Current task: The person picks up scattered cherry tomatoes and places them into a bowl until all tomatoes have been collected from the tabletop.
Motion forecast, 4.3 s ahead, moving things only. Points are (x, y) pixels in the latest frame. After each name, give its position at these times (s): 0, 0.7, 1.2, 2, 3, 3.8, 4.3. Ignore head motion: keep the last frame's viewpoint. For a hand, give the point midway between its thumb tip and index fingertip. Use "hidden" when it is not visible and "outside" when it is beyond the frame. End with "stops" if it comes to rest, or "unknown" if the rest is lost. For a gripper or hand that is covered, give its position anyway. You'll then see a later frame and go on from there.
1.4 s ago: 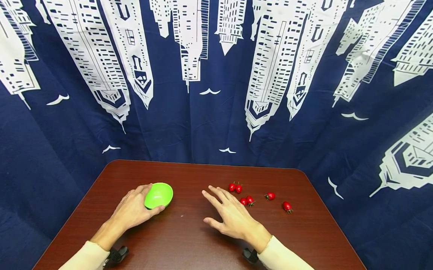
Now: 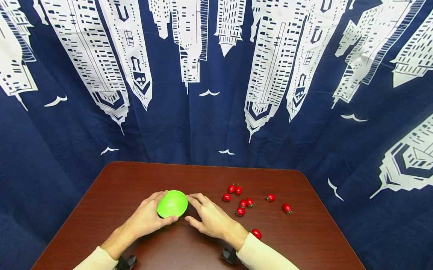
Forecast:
small green bowl: (173, 205) (181, 209) (192, 212) (203, 215) (208, 217) stops
left hand: (177, 205) (186, 210) (197, 213) (207, 216) stops
right hand: (190, 207) (196, 213) (206, 217) (217, 220) (228, 217) (253, 215) (265, 217)

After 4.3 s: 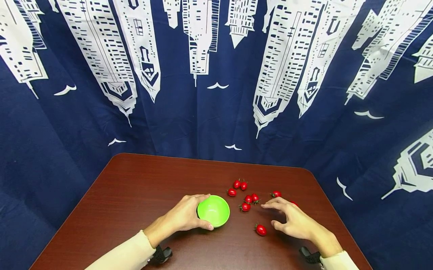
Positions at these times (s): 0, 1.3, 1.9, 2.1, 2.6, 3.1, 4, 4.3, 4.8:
red cherry tomato: (261, 229) (260, 230) (257, 227) (254, 224) (246, 216) (235, 209) (216, 204) (213, 203) (215, 213)
right hand: (271, 214) (261, 231) (258, 228) (255, 226) (247, 218) (237, 211) (219, 206) stops

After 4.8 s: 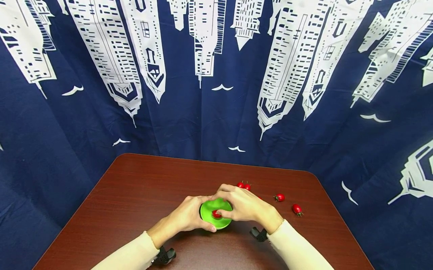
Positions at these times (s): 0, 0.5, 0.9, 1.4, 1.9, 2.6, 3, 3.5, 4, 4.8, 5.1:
red cherry tomato: (249, 210) (249, 210) (249, 210) (249, 210) (249, 210) (249, 210) (250, 216) (249, 216) (248, 214) (244, 208) (241, 206)
right hand: (220, 206) (224, 206) (229, 206) (242, 206) (248, 211) (249, 216) (251, 218) (251, 217) (250, 215) (245, 210) (241, 208)

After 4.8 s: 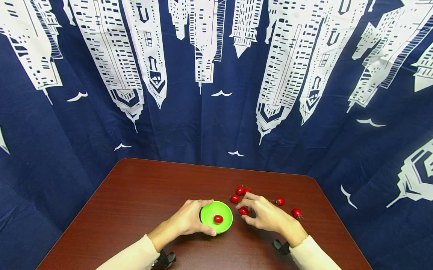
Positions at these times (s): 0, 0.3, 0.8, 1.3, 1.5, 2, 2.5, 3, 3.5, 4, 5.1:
red cherry tomato: (244, 211) (240, 210) (230, 206) (220, 207) (217, 207) (214, 212) (212, 224) stops
right hand: (244, 213) (241, 211) (232, 210) (222, 211) (220, 211) (217, 211) (218, 211) (223, 210) (232, 209) (244, 206) (273, 205)

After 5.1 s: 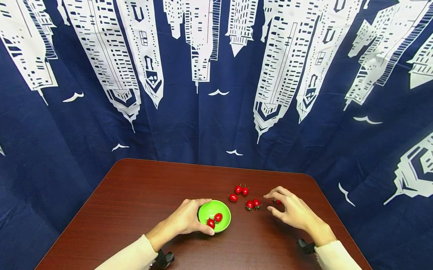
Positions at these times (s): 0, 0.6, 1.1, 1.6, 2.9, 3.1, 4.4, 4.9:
red cherry tomato: (294, 211) (294, 211) (294, 211) (294, 211) (291, 210) (290, 210) (282, 204) (275, 202)
right hand: (271, 203) (283, 202) (288, 205) (291, 209) (294, 212) (294, 212) (285, 205) (278, 204)

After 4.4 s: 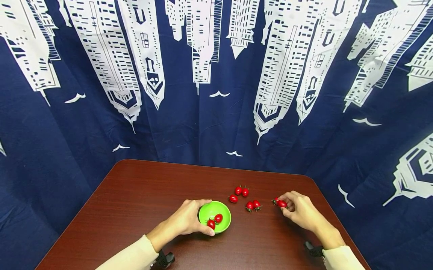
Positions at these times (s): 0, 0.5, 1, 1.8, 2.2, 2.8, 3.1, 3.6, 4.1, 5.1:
red cherry tomato: (282, 204) (276, 203) (268, 203) (252, 203) (241, 202) (228, 202) (223, 202) (217, 204) (211, 215) (211, 215)
right hand: (285, 206) (278, 204) (271, 204) (255, 204) (245, 204) (232, 203) (227, 204) (222, 206) (220, 207) (227, 205)

